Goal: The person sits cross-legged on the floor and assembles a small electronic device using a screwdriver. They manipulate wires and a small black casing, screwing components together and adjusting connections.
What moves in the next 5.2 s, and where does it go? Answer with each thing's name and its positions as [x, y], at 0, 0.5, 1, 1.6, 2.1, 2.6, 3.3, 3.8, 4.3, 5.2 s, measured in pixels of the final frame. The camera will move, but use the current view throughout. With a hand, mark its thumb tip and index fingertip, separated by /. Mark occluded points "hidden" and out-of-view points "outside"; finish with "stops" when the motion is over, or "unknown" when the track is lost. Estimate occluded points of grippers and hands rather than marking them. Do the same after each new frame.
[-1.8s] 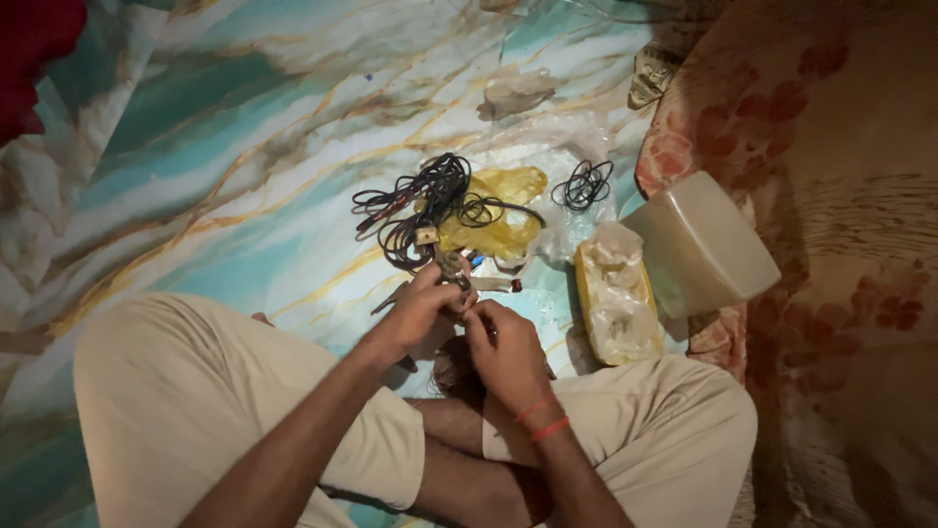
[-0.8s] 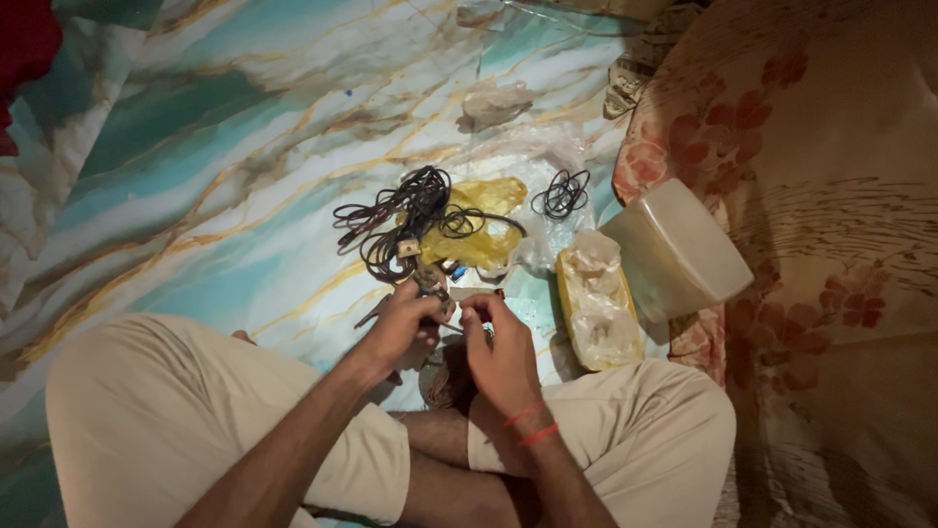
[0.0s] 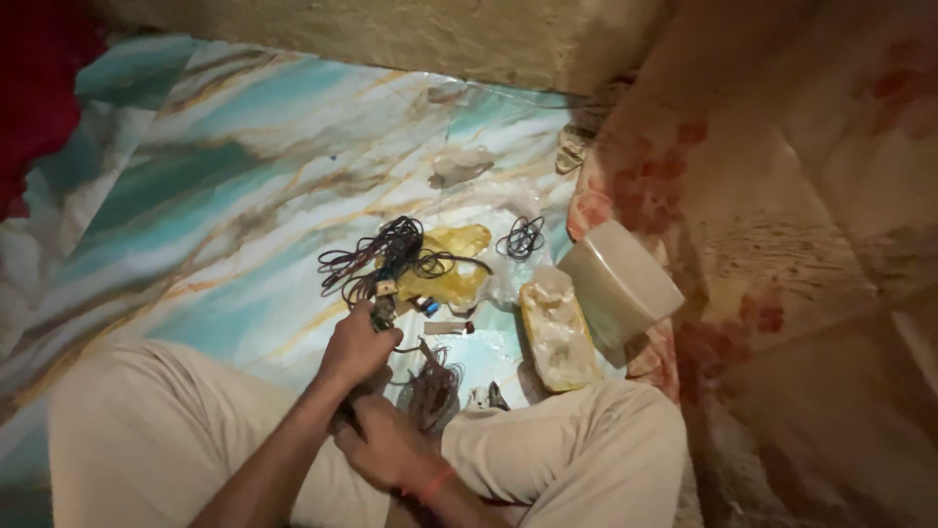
small round black casing: [381, 317] [376, 334] [384, 337] [389, 332] [392, 332] [375, 328] [379, 342] [389, 344] [382, 350] [361, 331]
metal switch component with wires: hidden hidden hidden hidden hidden hidden [411, 366] [424, 363] [417, 376] [394, 376]
left hand: [394, 334]/[373, 307] [394, 349]/[373, 324] [400, 352]/[379, 320] [404, 349]/[382, 314] [406, 348]/[389, 316] [394, 342]/[380, 318] [373, 339]/[385, 320] [393, 335]/[396, 317] [375, 331]/[388, 310] [345, 310]/[390, 298]
right hand: [338, 421]/[337, 417] [336, 452]/[339, 449] [337, 465]/[329, 455] [308, 446]/[306, 442] [288, 460]/[284, 455] [300, 457]/[297, 452] [393, 370]/[404, 350] [407, 358]/[409, 353] [398, 375]/[422, 355] [376, 402]/[378, 339]

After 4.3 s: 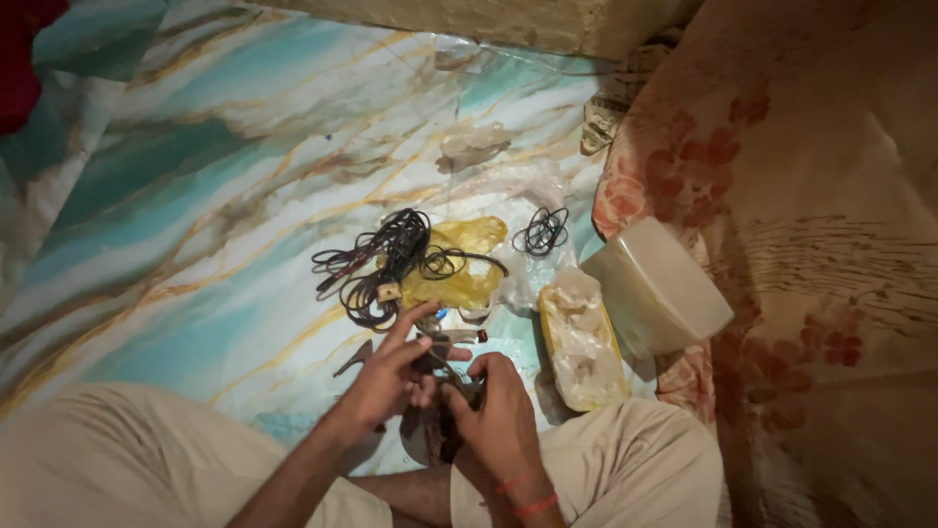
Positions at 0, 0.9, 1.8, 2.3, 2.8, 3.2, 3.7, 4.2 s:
small round black casing: [429, 358] [409, 342] [348, 309] [347, 305] [361, 313] [393, 349] [403, 348] [401, 341]
metal switch component with wires: [469, 390] [444, 391] [453, 348] [451, 339] [450, 326] [461, 325] [465, 318] [457, 319]
left hand: [423, 337]/[436, 308] [392, 319]/[442, 302] [324, 295]/[383, 271] [329, 284]/[370, 266] [349, 288]/[357, 281] [407, 312]/[426, 321] [435, 340]/[441, 344] [428, 331]/[429, 339]
right hand: [448, 388]/[475, 365] [424, 422]/[425, 346] [436, 367]/[447, 354] [457, 357]/[455, 324] [488, 335]/[466, 318] [515, 329]/[477, 322] [509, 325]/[481, 327] [495, 331]/[476, 328]

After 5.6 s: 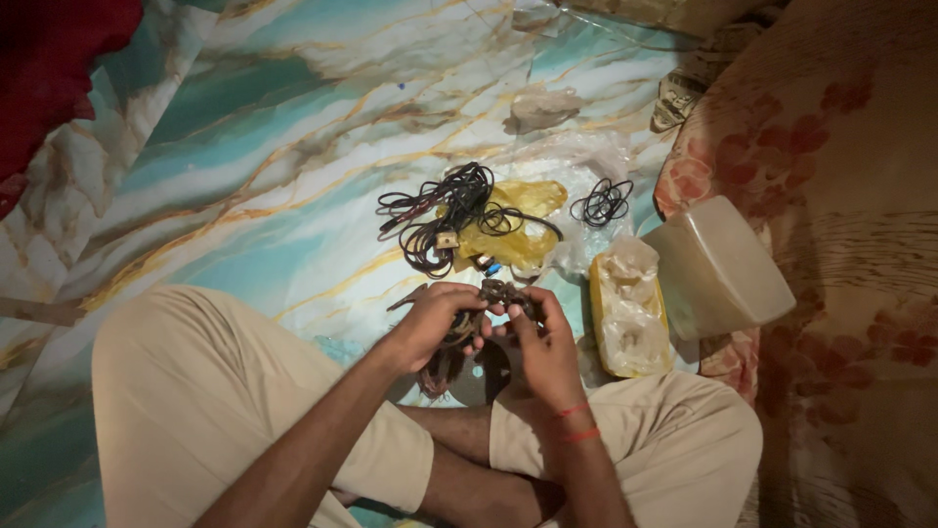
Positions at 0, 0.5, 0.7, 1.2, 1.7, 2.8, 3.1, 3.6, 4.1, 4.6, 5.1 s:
small round black casing: [460, 324] [464, 320] [467, 320] [466, 325] [463, 324] [464, 307] [464, 307] [464, 307] [466, 310] [464, 311] [452, 286]
metal switch component with wires: [506, 295] [507, 294] [513, 296] [508, 297] [508, 296] [508, 291] [505, 291] [499, 292] [499, 292] [496, 289] [525, 288]
left hand: [480, 298]/[496, 315] [487, 307]/[496, 315] [484, 315]/[493, 322] [483, 302]/[492, 315] [491, 308]/[496, 318] [487, 302]/[486, 296] [488, 304]/[487, 299] [488, 307]/[489, 301] [488, 307]/[487, 299] [479, 313]/[484, 305] [466, 272]/[466, 263]
right hand: [513, 310]/[514, 297] [517, 311]/[518, 300] [523, 308]/[525, 301] [520, 317]/[518, 309] [517, 314]/[517, 306] [506, 314]/[513, 305] [499, 319]/[507, 308] [498, 323]/[503, 311] [494, 325]/[501, 314] [491, 333]/[497, 321] [583, 294]/[540, 291]

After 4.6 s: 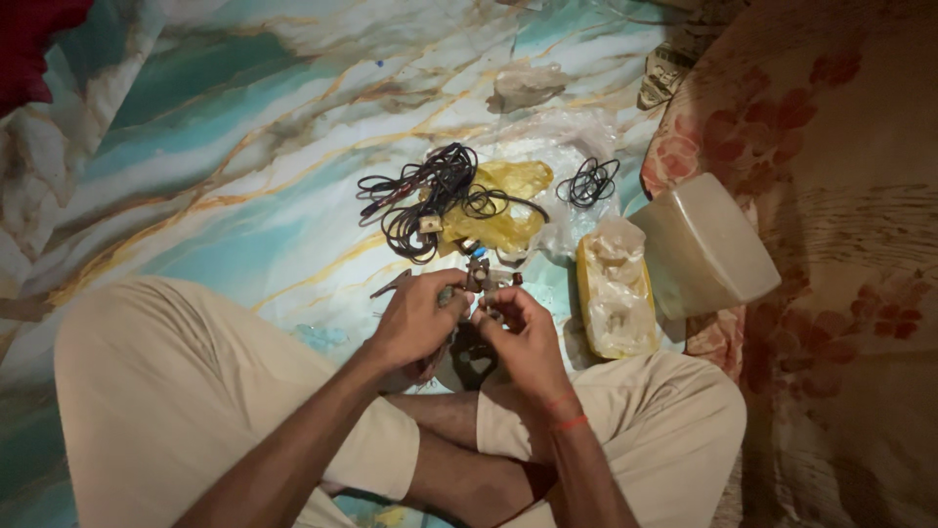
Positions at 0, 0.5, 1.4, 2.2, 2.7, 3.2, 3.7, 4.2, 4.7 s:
small round black casing: [447, 298] [435, 271] [448, 269] [436, 280] [437, 269] [449, 270] [491, 340] [440, 322] [506, 320]
metal switch component with wires: [481, 274] [510, 272] [606, 243] [672, 272] [669, 270] [843, 153] [878, 26] [863, 48] [912, 193]
left hand: [463, 299]/[469, 291] [449, 257]/[449, 247] [446, 246]/[457, 237] [440, 249]/[447, 255] [435, 242]/[434, 242] [443, 242]/[459, 252] [445, 239]/[460, 252] [443, 237]/[460, 250] [441, 234]/[453, 245]
right hand: [476, 319]/[482, 307] [569, 277]/[525, 275] [627, 296]/[617, 244] [611, 354]/[681, 271] [714, 389]/[666, 286] outside/[823, 248] outside/[892, 155] [912, 336]/[876, 192] outside/[935, 242]

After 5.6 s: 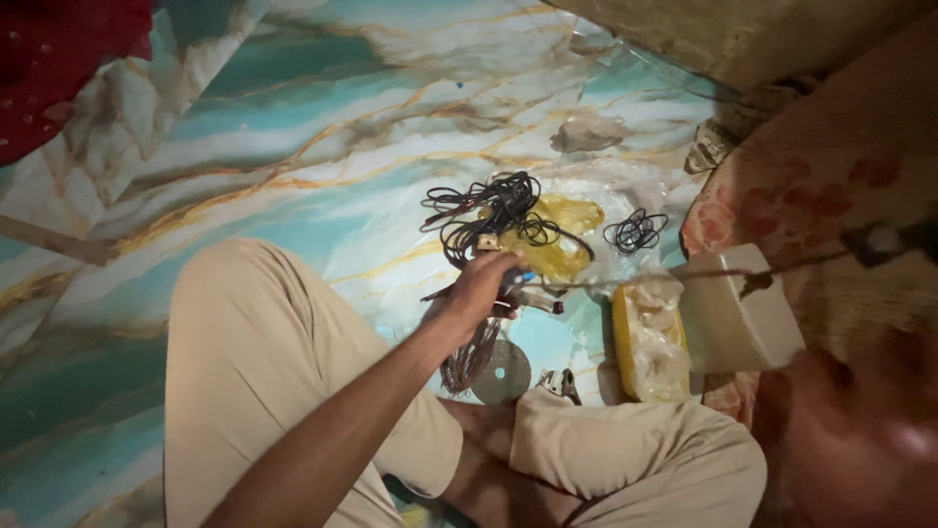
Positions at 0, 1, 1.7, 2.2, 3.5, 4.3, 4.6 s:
small round black casing: [509, 283] [507, 284] [526, 316] [518, 325] [526, 327] stops
metal switch component with wires: [890, 241] [562, 336] [572, 326] stops
small metal cutter tool: [563, 386] hidden [540, 352] [526, 347] [537, 338] stops
left hand: [515, 255]/[524, 268] [502, 275]/[520, 267] [545, 305]/[555, 302] [537, 307]/[534, 316] [539, 302]/[544, 316] [537, 298]/[544, 312] [533, 298]/[540, 309]
right hand: outside/[859, 295] [555, 343]/[540, 349] [541, 350]/[537, 338] [550, 347]/[540, 359] [525, 342]/[548, 369] stops

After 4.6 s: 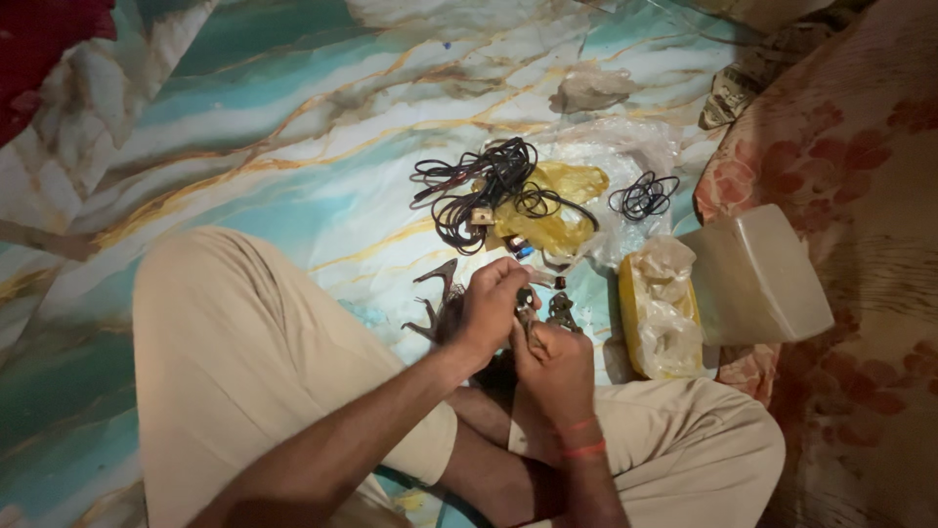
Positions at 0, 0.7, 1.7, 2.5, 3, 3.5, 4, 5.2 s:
small metal cutter tool: [526, 318] [524, 317] [588, 340] [592, 338] [594, 337] [599, 336] [605, 336] [603, 330]
left hand: [527, 272]/[535, 283] [528, 265]/[525, 290] [515, 256]/[531, 288] [518, 255]/[532, 288] [518, 255]/[532, 288] [508, 246]/[528, 278] [520, 261]/[539, 278] [528, 268]/[538, 293]
right hand: [516, 325]/[540, 353] [508, 328]/[525, 353] [515, 321]/[526, 304] [521, 320]/[528, 308] [525, 320]/[531, 305] [538, 314]/[535, 298] [551, 308]/[553, 285] [539, 307]/[542, 305]

